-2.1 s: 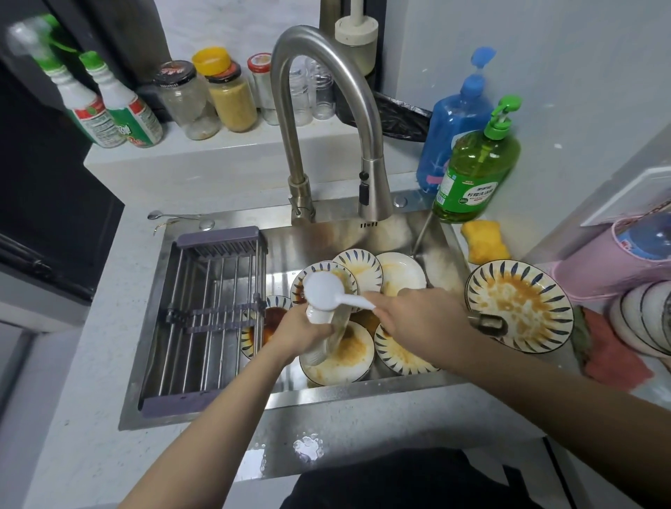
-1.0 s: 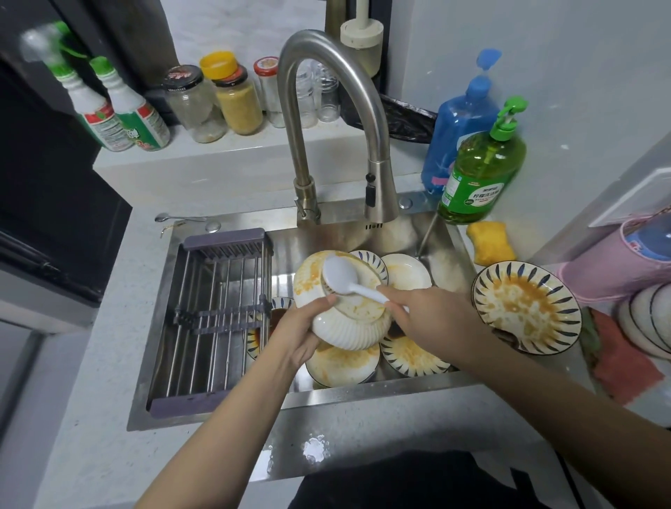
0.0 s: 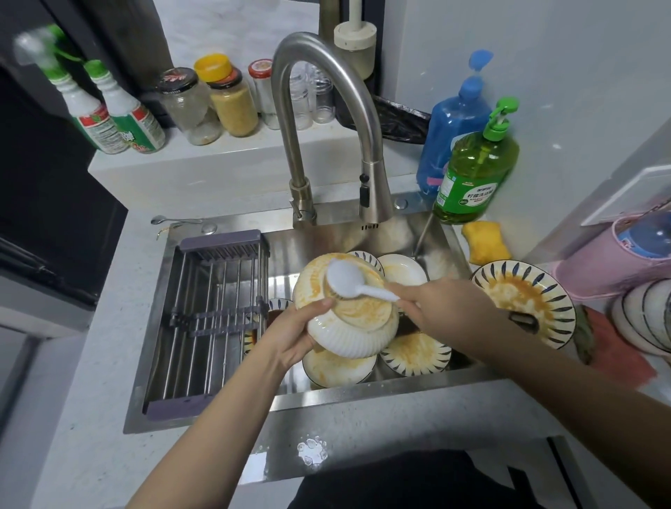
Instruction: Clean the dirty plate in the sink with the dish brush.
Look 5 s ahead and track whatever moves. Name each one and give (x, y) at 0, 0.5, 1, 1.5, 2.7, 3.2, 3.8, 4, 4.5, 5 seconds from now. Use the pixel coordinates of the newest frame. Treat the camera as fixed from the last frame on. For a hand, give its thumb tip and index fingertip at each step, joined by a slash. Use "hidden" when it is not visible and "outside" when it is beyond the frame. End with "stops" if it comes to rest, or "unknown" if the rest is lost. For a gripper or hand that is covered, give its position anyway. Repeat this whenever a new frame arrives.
white dish brush: (373, 291) (391, 286) (366, 258) (383, 263) (394, 273) (365, 315) (368, 323) (345, 309) (378, 300) (362, 313)
white ribbed plate with dark rim: (346, 304) (333, 296) (333, 296) (327, 302) (315, 291) (308, 289) (320, 297) (330, 301) (310, 283) (314, 280)
left hand: (338, 307)/(341, 296) (322, 302)/(328, 288) (329, 316)/(331, 300) (324, 332)/(325, 314) (293, 290)/(300, 279) (289, 279)/(300, 281) (309, 284)/(321, 286) (309, 281)/(322, 289) (303, 277)/(309, 275) (304, 281)/(307, 278)
right hand: (397, 291)/(377, 276) (409, 289)/(396, 281) (397, 267)/(380, 247) (398, 265)/(385, 264) (414, 278)/(398, 269) (389, 320)/(372, 300) (395, 342)/(385, 331) (396, 353)/(373, 324) (398, 308)/(385, 282) (390, 334)/(376, 307)

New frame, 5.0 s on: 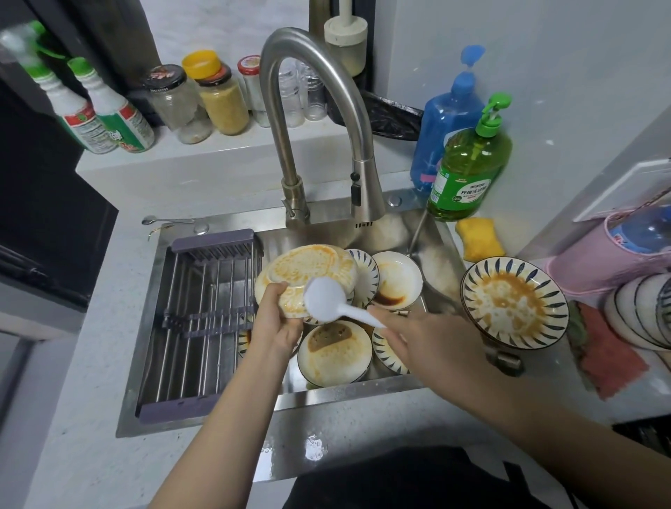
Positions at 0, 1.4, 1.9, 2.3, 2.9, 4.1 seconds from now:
white dish brush: (354, 313) (389, 287) (357, 299) (377, 279) (494, 271) (599, 312)
white ribbed plate with dark rim: (306, 280) (307, 293) (313, 292) (331, 299) (402, 280) (514, 301)
left hand: (296, 282)/(300, 279) (293, 305)/(298, 291) (307, 307)/(308, 295) (319, 304)/(324, 294) (395, 313)/(384, 312) (500, 337)/(528, 315)
right hand: (382, 334)/(369, 307) (408, 294)/(392, 282) (381, 297)/(364, 287) (397, 278)/(388, 283) (525, 299)/(510, 282) (624, 339)/(609, 317)

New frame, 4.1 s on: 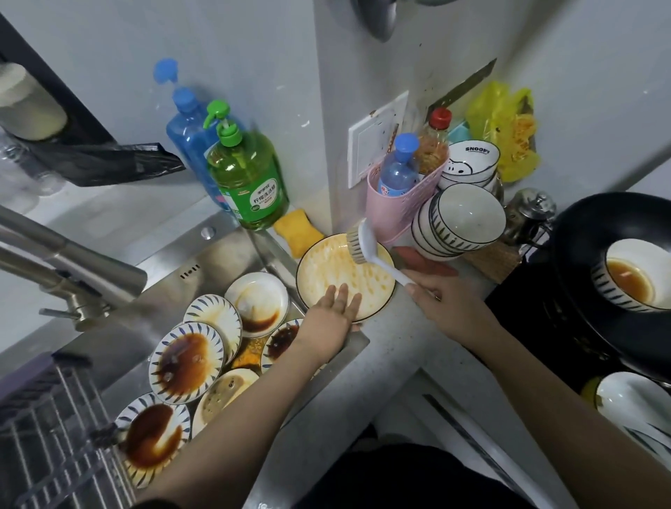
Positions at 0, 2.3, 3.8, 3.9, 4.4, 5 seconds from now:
white dish brush: (386, 267) (213, 357) (178, 387) (171, 428) (160, 374) (164, 362)
blue-striped plate: (186, 362) hidden (185, 384) (179, 386) (191, 380) (181, 381)
right hand: (408, 281)/(396, 266) (224, 358)/(223, 353) (207, 385)/(192, 383) (203, 399)/(191, 406) (194, 362)/(158, 356) (200, 360)/(160, 344)

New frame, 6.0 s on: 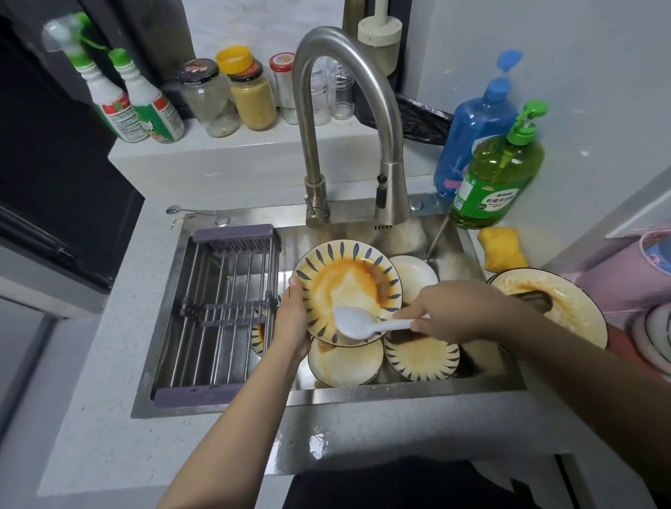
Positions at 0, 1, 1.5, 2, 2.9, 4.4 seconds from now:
white dish brush: (386, 325) (373, 293) (361, 314) (381, 285) (367, 290) (379, 324)
blue-striped plate: (347, 292) (347, 298) (347, 299) (355, 309) (358, 305) (337, 297)
left hand: (296, 277)/(315, 282) (300, 268)/(312, 278) (303, 264)/(317, 283) (305, 277)/(324, 299) (309, 275)/(333, 293) (287, 279)/(313, 288)
right hand: (410, 312)/(388, 315) (394, 298)/(377, 288) (391, 314)/(368, 300) (415, 295)/(387, 270) (405, 295)/(379, 270) (407, 313)/(395, 317)

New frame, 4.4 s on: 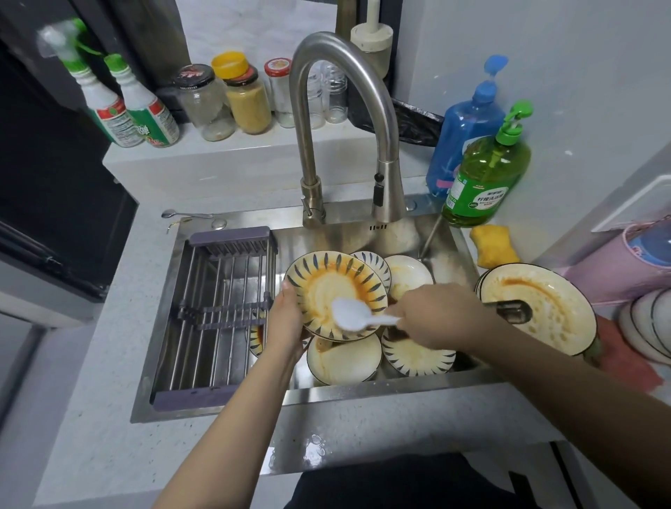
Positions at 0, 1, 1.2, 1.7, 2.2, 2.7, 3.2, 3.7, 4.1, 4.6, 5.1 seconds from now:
white dish brush: (380, 319) (379, 277) (392, 281) (400, 280) (372, 307) (388, 282) (377, 290) (375, 292) (376, 280) (397, 279) (394, 274)
blue-striped plate: (337, 295) (342, 304) (351, 317) (358, 310) (342, 320) (342, 312) (335, 311) (339, 306) (341, 305) (333, 296) (355, 313)
left hand: (287, 278)/(312, 287) (286, 282)/(318, 292) (299, 296)/(331, 310) (343, 347)/(359, 314) (351, 330)/(343, 317) (348, 323)/(342, 311) (339, 321)/(334, 310) (348, 313)/(340, 298) (348, 314)/(341, 296) (333, 308)/(330, 291) (343, 316)/(351, 305)
right hand: (406, 307)/(395, 312) (393, 294)/(399, 312) (394, 316)/(398, 324) (402, 318)/(401, 318) (401, 310)/(384, 289) (409, 288)/(389, 271) (404, 293)/(385, 273) (404, 297)/(385, 275) (404, 287)/(382, 268) (416, 288)/(405, 272) (383, 303)/(390, 274)

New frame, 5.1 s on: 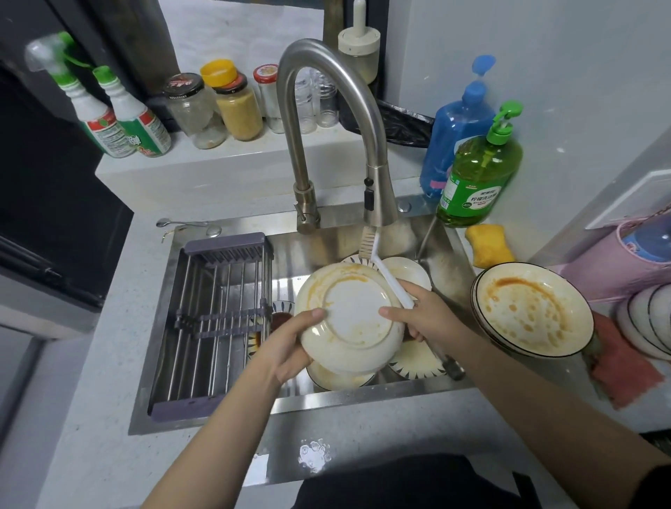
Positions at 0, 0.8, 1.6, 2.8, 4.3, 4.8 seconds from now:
white dish brush: (388, 277) (376, 275) (376, 281) (374, 297) (389, 300) (360, 320)
blue-striped plate: (349, 318) (330, 312) (327, 309) (323, 314) (308, 298) (308, 287)
left hand: (336, 322)/(345, 310) (332, 319)/(327, 310) (322, 315)/(321, 299) (314, 303)/(319, 297) (298, 300)/(306, 293) (309, 293)/(307, 286)
right hand: (377, 307)/(383, 277) (397, 282)/(385, 274) (401, 287)/(388, 283) (396, 301)/(380, 285) (411, 301)/(390, 290) (388, 338)/(375, 315)

